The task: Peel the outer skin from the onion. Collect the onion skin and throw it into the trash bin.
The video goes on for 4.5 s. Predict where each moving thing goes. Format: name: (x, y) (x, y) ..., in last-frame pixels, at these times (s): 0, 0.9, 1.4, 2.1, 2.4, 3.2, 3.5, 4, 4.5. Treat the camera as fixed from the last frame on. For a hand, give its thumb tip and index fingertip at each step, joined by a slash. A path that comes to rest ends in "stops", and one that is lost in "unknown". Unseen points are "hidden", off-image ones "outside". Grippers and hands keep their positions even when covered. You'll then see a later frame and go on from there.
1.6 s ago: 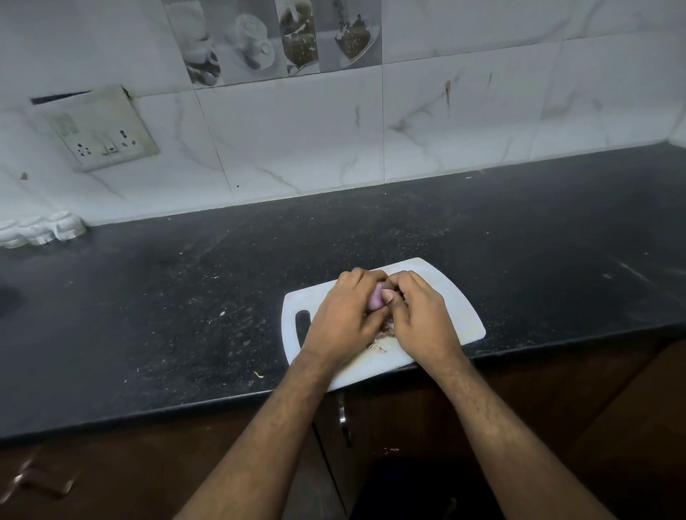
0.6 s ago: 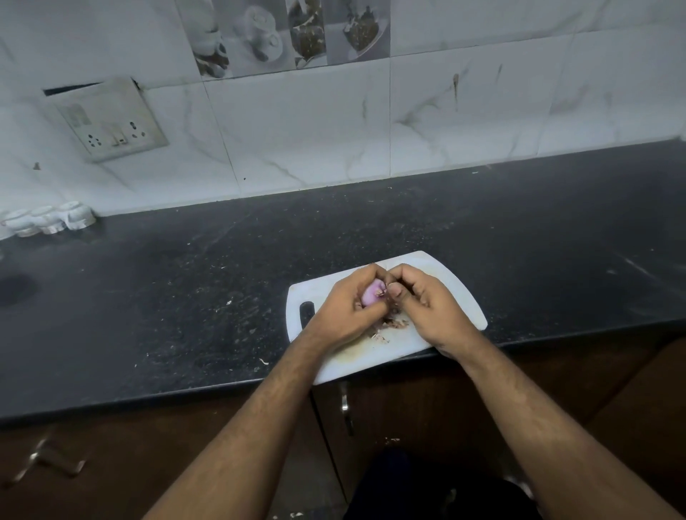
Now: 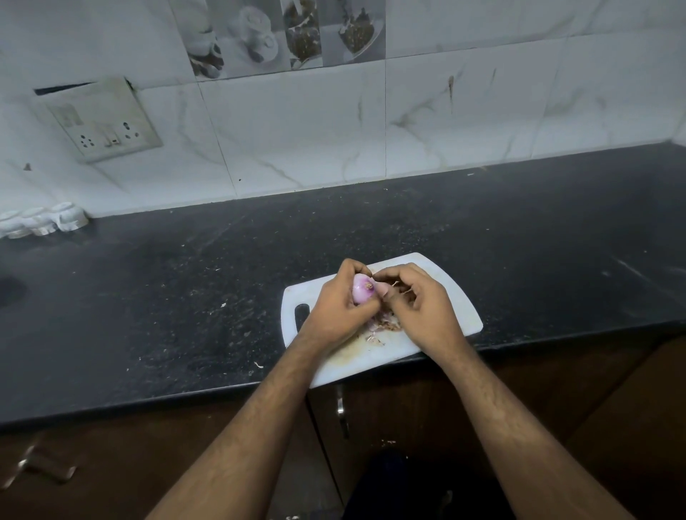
small red onion: (362, 288) (367, 291) (364, 291) (371, 296) (363, 291) (375, 283) (376, 284) (381, 272) (434, 261)
left hand: (378, 295)/(370, 280) (381, 293)/(372, 281) (380, 295)/(370, 281) (388, 302)/(377, 289) (390, 298)/(371, 285) (379, 303)/(373, 265) (366, 275)/(372, 271) (375, 282)/(374, 261) (382, 277)/(360, 245)
right hand: (379, 283)/(375, 276) (387, 277)/(381, 285) (382, 282)/(382, 276) (386, 288)/(380, 292) (394, 281)/(388, 288) (379, 284)/(382, 273) (382, 287)/(379, 269) (383, 285)/(388, 255) (425, 267)/(440, 241)

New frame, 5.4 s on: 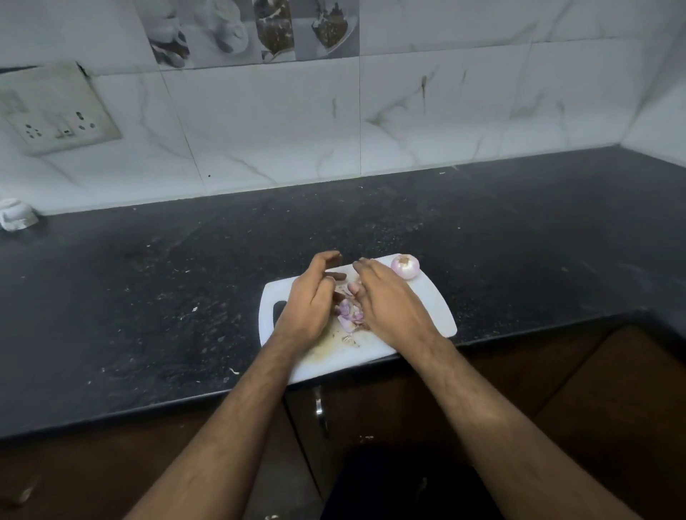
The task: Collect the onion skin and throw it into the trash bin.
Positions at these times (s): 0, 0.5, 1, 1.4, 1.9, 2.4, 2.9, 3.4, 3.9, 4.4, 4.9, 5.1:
pile of onion skins: (349, 310) (332, 317) (316, 324) (305, 322) (291, 325) (325, 331) (334, 329) (327, 331) hidden hidden hidden hidden
left hand: (326, 279)/(338, 257) (318, 256)/(329, 253) (305, 251)/(315, 244) (306, 246)/(323, 242) (303, 247)/(321, 243) (287, 258)/(329, 260) (265, 266)/(310, 262) (257, 272)/(307, 263) (266, 269)/(315, 262) (283, 262)/(325, 263) (350, 295)/(339, 277) (374, 307)/(371, 298)
right hand: (354, 281)/(356, 261) (335, 288)/(330, 298) (333, 283)/(323, 310) (366, 264)/(344, 278) (368, 248)/(337, 273) (367, 260)/(346, 266) (356, 274)/(345, 271) (329, 315)/(326, 311) (331, 325)/(325, 310) (373, 281)/(374, 293) (407, 266)/(392, 283) (411, 257)/(396, 291)

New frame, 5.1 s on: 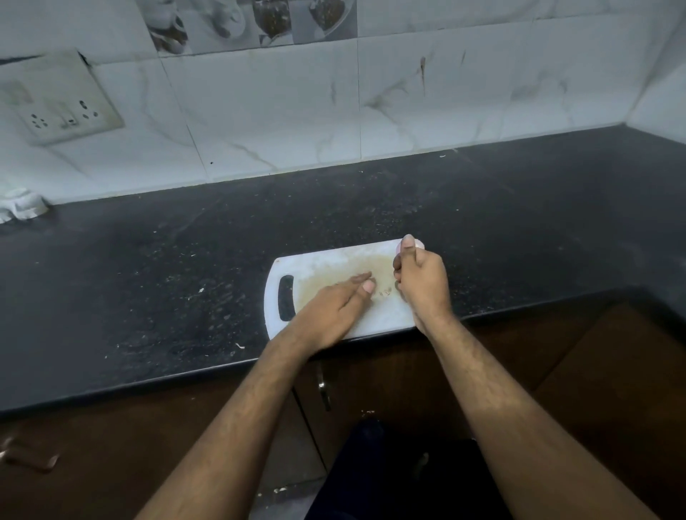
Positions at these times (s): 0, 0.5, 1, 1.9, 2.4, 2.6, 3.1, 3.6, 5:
left hand: (371, 284)/(369, 277) (394, 289)/(403, 277) (362, 320)/(370, 306) (352, 277)/(343, 256) (384, 272)/(377, 277) (357, 279)/(357, 283) (334, 295)/(338, 290) (345, 286)/(348, 289) (383, 290)/(379, 290)
right hand: (407, 236)/(393, 269) (430, 229)/(418, 270) (431, 227)/(416, 269) (414, 233)/(409, 271) (412, 233)/(409, 281) (412, 234)/(409, 268) (411, 235)/(406, 275) (409, 235)/(408, 280) (409, 235)/(408, 280)

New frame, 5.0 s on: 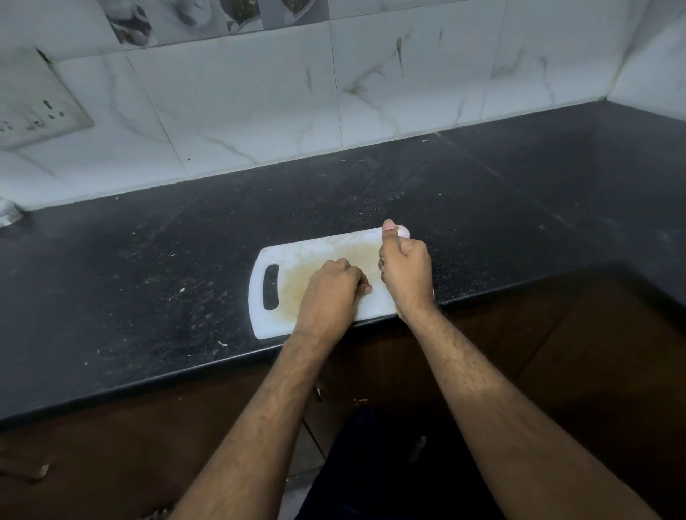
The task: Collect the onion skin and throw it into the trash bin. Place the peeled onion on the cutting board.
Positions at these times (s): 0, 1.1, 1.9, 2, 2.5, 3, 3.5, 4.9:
left hand: (365, 279)/(362, 279) (326, 283)/(326, 281) (136, 416)/(151, 427) (82, 473)/(95, 484) outside outside outside (200, 283)/(248, 273)
right hand: (388, 222)/(389, 267) (383, 224)/(382, 268) (223, 361)/(225, 398) (183, 407)/(187, 444) outside outside (78, 512)/outside (327, 252)/(309, 270)

